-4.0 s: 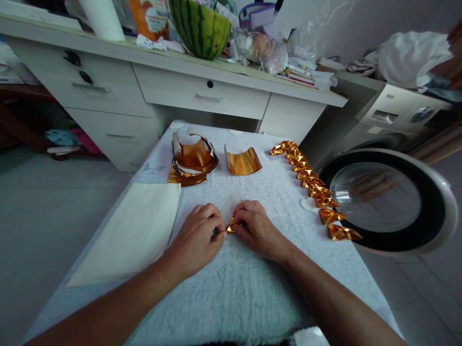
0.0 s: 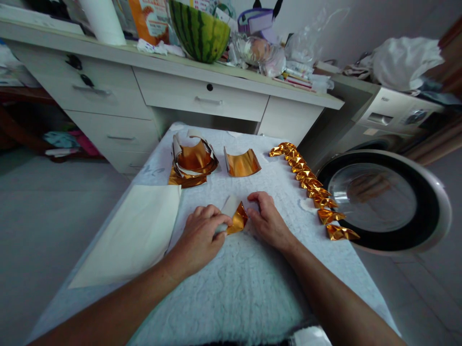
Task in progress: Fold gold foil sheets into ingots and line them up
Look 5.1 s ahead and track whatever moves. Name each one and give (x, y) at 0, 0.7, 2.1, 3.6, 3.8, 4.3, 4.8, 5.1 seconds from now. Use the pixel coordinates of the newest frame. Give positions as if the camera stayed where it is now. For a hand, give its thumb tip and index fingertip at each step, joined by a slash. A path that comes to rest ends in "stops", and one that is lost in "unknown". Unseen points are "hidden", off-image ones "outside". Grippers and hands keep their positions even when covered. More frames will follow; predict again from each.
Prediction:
partly folded gold foil sheet with white backing: (232, 217) (232, 217) (234, 202) (225, 209) (226, 206) (232, 198) (231, 200) (229, 207)
left hand: (224, 231)/(232, 226) (226, 230)/(228, 219) (232, 217)/(227, 196) (209, 198)/(210, 213) (214, 202)/(210, 196) (226, 213)/(221, 198) (224, 210)/(220, 201) (220, 210)/(219, 199)
right hand: (250, 211)/(246, 200) (243, 211)/(239, 203) (244, 209)/(246, 202) (235, 227)/(237, 226) (236, 223)/(237, 223) (236, 217)/(236, 215) (233, 223)/(233, 217) (243, 221)/(243, 204)

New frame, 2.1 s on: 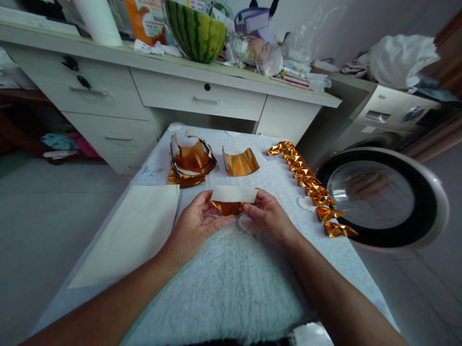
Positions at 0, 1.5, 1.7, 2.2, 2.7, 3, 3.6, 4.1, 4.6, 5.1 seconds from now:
partly folded gold foil sheet with white backing: (232, 201) (223, 208) (225, 205) (230, 197) (229, 199) (227, 206) (227, 217) (225, 214) stops
left hand: (230, 215)/(225, 195) (207, 198)/(208, 213) (212, 201)/(208, 195) (225, 212)/(220, 197) (222, 209)/(218, 200) (218, 209)/(217, 198) (219, 215)/(225, 204) (216, 220)/(218, 224) (211, 223)/(217, 227) (216, 224)/(217, 228)
right hand: (242, 207)/(244, 201) (233, 226)/(236, 225) (234, 222)/(235, 222) (234, 215)/(234, 214) (231, 222)/(232, 216) (241, 220)/(241, 203) (234, 235)/(226, 233) (227, 235)/(224, 238) (225, 230)/(224, 233) (224, 227)/(226, 231)

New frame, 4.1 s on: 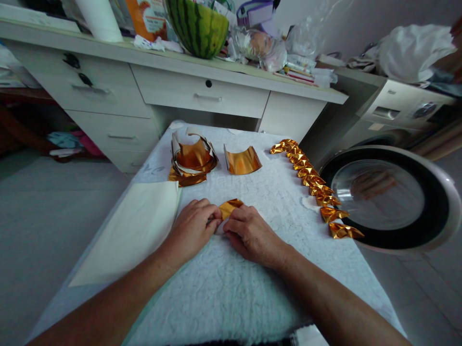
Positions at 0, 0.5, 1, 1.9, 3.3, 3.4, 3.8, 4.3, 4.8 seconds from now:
right hand: (228, 235)/(225, 238) (226, 229)/(225, 233) (226, 227)/(227, 230) (226, 225)/(227, 229) (225, 226)/(227, 230) (225, 226)/(226, 230) (226, 226)/(227, 229) (225, 226)/(227, 228) (223, 227)/(226, 224)

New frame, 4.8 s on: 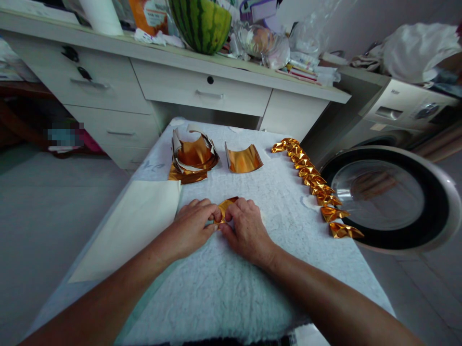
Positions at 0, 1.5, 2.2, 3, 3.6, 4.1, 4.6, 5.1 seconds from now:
left hand: (216, 224)/(218, 224) (217, 224)/(218, 226) (216, 225)/(221, 212) (214, 203)/(220, 204) (215, 211)/(224, 200) (224, 223)/(230, 214) (227, 239)/(228, 224) (227, 234)/(228, 226)
right hand: (224, 225)/(226, 222) (240, 203)/(236, 208) (237, 213)/(240, 212) (239, 210)/(242, 209) (240, 216)/(233, 216) (239, 217)/(233, 218) (248, 222)/(234, 221) (243, 219)/(235, 222)

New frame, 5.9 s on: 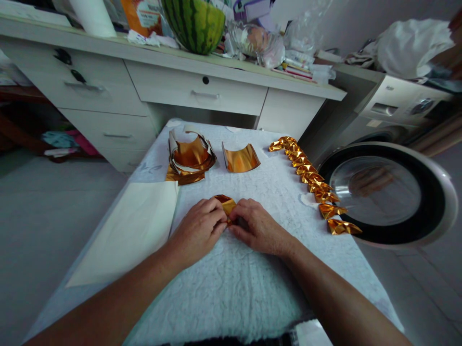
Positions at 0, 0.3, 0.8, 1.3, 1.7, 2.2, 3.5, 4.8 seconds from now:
left hand: (225, 222)/(227, 227) (225, 221)/(226, 227) (223, 220)/(224, 226) (223, 219)/(223, 226) (223, 218)/(223, 225) (223, 219)/(223, 225) (218, 221)/(226, 222) (212, 208)/(211, 208)
right hand: (233, 227)/(232, 226) (230, 222)/(232, 226) (237, 223)/(233, 220) (236, 223)/(233, 221) (233, 224)/(231, 219) (232, 223)/(230, 218) (237, 226)/(230, 217) (237, 224)/(232, 224)

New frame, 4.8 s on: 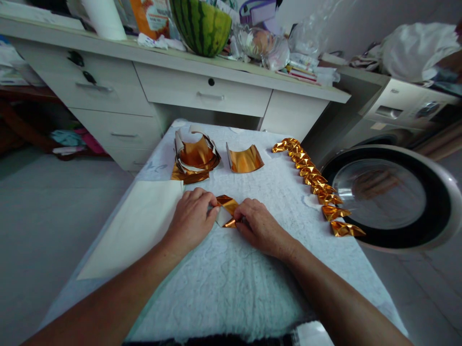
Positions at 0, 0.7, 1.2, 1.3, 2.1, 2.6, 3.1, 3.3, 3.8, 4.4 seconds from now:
left hand: (216, 208)/(215, 207) (221, 215)/(225, 216) (222, 216)/(228, 219) (222, 216)/(228, 219) (225, 219)/(225, 222) (217, 216)/(224, 218) (222, 227)/(228, 221) (224, 222)/(227, 224) (225, 221)/(225, 227) (226, 220)/(230, 223)
right hand: (241, 223)/(236, 223) (249, 218)/(241, 225) (241, 224)/(240, 226) (240, 224)/(240, 225) (242, 226)/(241, 225) (240, 224)/(242, 227) (249, 218)/(243, 221) (249, 218)/(243, 220) (242, 218)/(241, 223) (243, 218)/(240, 222)

